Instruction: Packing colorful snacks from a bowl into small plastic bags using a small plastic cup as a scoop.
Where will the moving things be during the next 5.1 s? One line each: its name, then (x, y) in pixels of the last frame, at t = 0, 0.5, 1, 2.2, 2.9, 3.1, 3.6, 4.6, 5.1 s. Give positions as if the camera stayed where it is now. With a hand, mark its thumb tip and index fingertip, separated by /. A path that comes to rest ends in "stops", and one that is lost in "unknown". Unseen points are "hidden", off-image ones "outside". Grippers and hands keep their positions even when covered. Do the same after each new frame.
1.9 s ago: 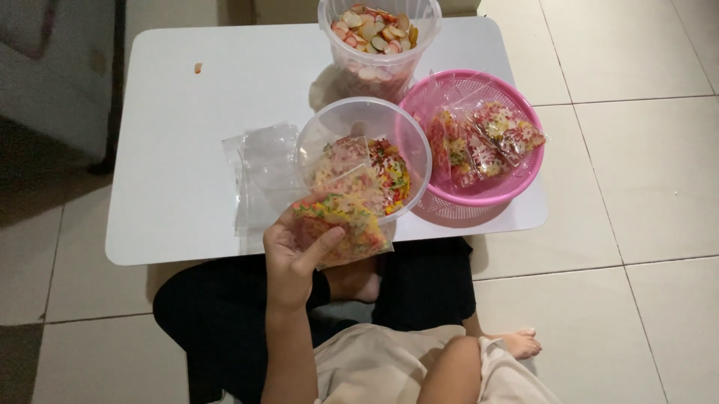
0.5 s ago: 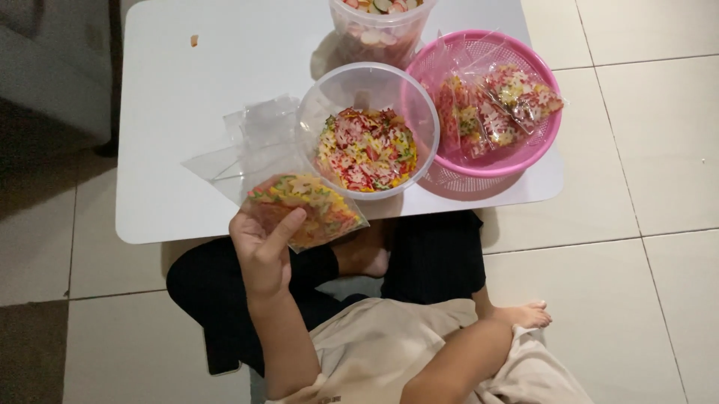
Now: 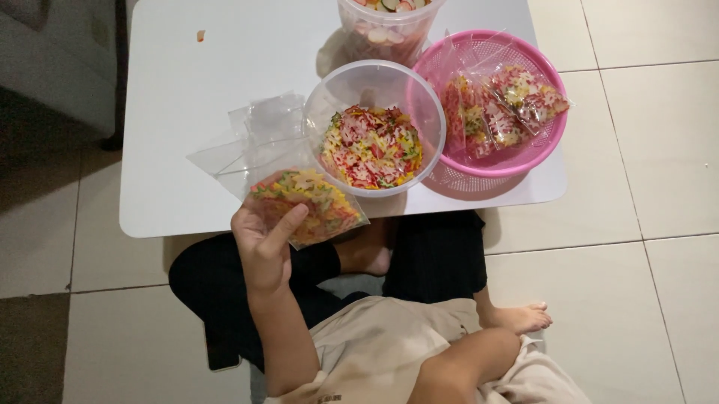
clear zip bag of colorful snacks: (286, 191) (271, 188) (272, 199) (248, 328) (387, 297) (439, 279) (396, 224) (415, 237) (415, 240)
left hand: (305, 209)/(285, 176) (286, 211)/(266, 182) (289, 217)/(269, 187) (319, 354)/(356, 343) (346, 352)/(359, 298) (416, 313)/(431, 252) (400, 262)/(395, 210) (424, 280)/(410, 224) (404, 236)/(403, 231)

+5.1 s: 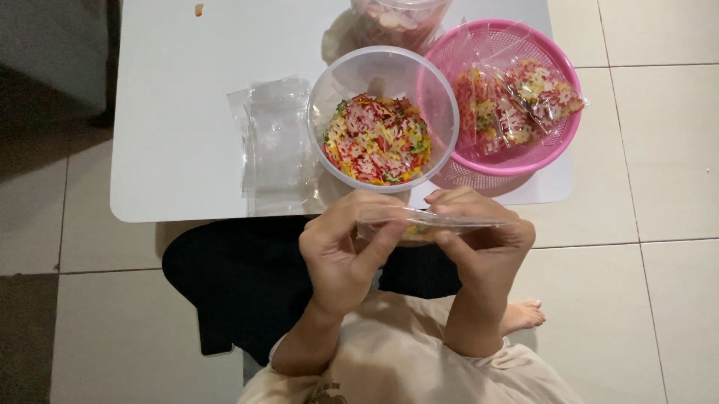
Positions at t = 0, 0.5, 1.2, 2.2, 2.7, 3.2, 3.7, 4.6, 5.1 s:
clear zip bag of colorful snacks: (421, 226) (415, 203) (406, 186) (406, 200) (390, 206) (398, 207) (395, 197) (401, 192) (400, 187)
left hand: (411, 221)/(410, 216) (403, 234)/(399, 222) (414, 235)/(396, 206) (415, 241)/(407, 220) (408, 230)/(394, 217) (422, 247)/(405, 185) (409, 234)/(403, 218) (413, 240)/(395, 193) (411, 234)/(395, 200)
right hand: (431, 224)/(439, 217) (430, 240)/(450, 188) (397, 254)/(427, 183) (391, 260)/(425, 170) (390, 268)/(414, 172) (397, 253)/(423, 176) (390, 260)/(422, 167) (404, 242)/(429, 173) (394, 253)/(439, 157)

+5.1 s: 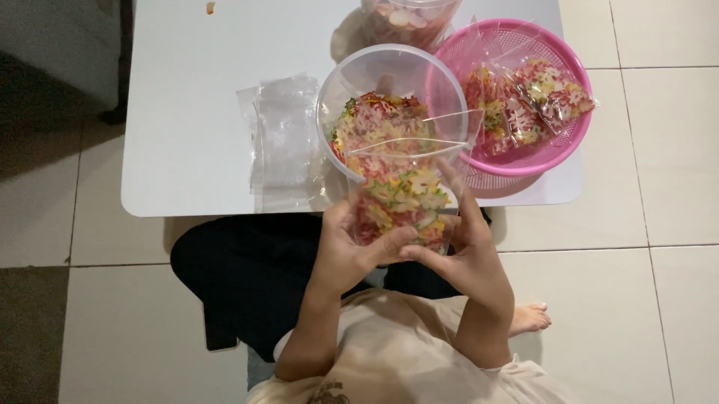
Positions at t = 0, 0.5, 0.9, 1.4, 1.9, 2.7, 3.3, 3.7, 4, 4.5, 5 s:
clear zip bag of colorful snacks: (407, 187) (406, 193) (412, 192) (408, 180) (408, 189) (413, 208) (416, 216) (399, 234) (475, 229) (484, 216) (475, 217)
left hand: (417, 235)/(402, 200) (412, 227)/(396, 204) (407, 220)/(402, 197) (418, 234)/(402, 192) (420, 234)/(402, 198) (412, 227)/(405, 212) (412, 229)/(404, 222) (367, 264)/(390, 229) (384, 238)/(366, 215) (398, 209)/(398, 193) (398, 211)/(380, 201)
right hand: (400, 253)/(447, 157) (403, 250)/(435, 168) (412, 233)/(446, 157) (400, 246)/(446, 157) (410, 249)/(421, 213) (411, 229)/(419, 204) (406, 238)/(420, 212) (386, 254)/(410, 222) (456, 253)/(478, 230) (477, 238)/(493, 223) (462, 235)/(479, 221)

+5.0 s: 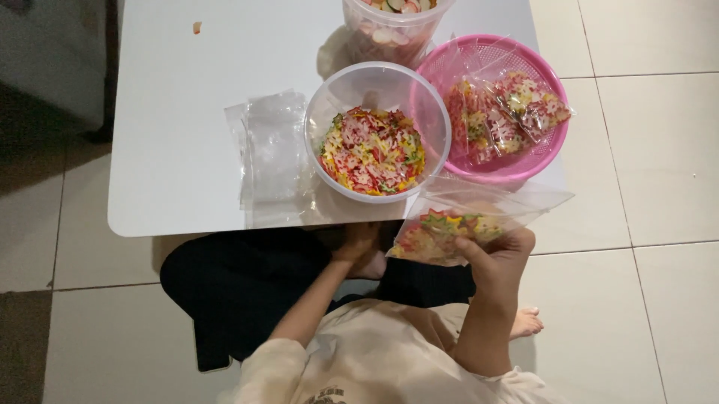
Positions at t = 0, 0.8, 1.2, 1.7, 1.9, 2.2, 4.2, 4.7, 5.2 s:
clear zip bag of colorful snacks: (463, 222) (464, 208) (455, 213) (440, 222) (436, 221) (431, 223) (445, 216) stops
left hand: (390, 217)/(373, 208) (399, 244)/(384, 270) (378, 251)/(367, 231) (385, 272)/(391, 259) (383, 288)/(397, 266) (384, 278)/(386, 233) unknown
right hand: (451, 240)/(467, 225) (449, 223)/(465, 209) (437, 227)/(452, 211) (420, 240)/(437, 225) (421, 236)/(434, 217) (424, 236)/(435, 217) (432, 232)/(447, 213) (431, 232)/(447, 211) (437, 235)/(445, 210)

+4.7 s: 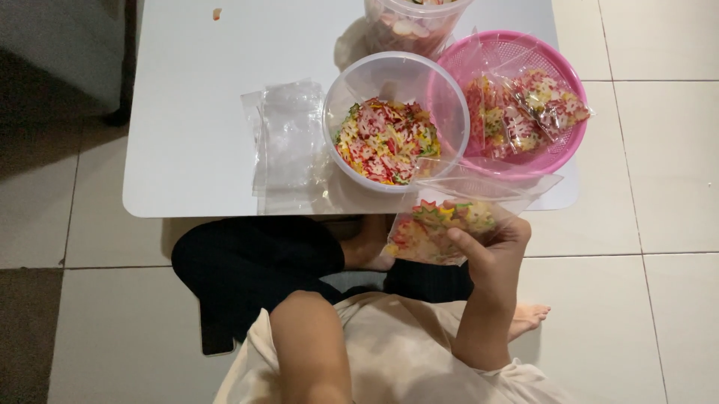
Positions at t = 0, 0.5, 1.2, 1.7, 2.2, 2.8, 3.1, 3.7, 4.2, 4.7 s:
clear zip bag of colorful snacks: (455, 215) (454, 218) (451, 213) (454, 202) (409, 173) (406, 175) (409, 178) (394, 189) (397, 190) (407, 191)
right hand: (444, 232)/(459, 212) (449, 235)/(458, 210) (448, 233)/(458, 203) (440, 224)/(464, 192) (407, 236)/(443, 174) (407, 251)/(442, 174) (401, 250)/(445, 168) (399, 276)/(426, 182) (410, 245)/(439, 172) (411, 252)/(423, 194)

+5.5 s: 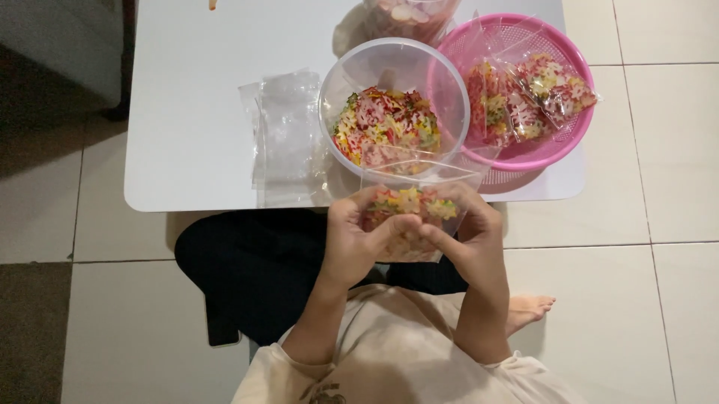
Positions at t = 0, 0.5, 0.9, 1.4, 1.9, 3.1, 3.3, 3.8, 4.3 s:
clear zip bag of colorful snacks: (413, 205) (414, 202) (422, 199) (413, 196) (397, 193) (405, 180) (395, 175) (399, 172) (412, 165)
left hand: (417, 219)/(405, 203) (418, 215)/(409, 202) (427, 219)/(421, 190) (408, 207)/(401, 192) (409, 202)/(397, 174) (411, 216)/(386, 163) (404, 212)/(376, 160) (416, 226)/(378, 157) (417, 231)/(394, 166)
right hand: (411, 229)/(426, 206) (414, 221)/(425, 203) (430, 210)/(438, 205) (397, 242)/(421, 192) (400, 232)/(428, 168) (396, 246)/(434, 153) (399, 256)/(432, 164) (400, 248)/(438, 162) (406, 239)/(453, 160)

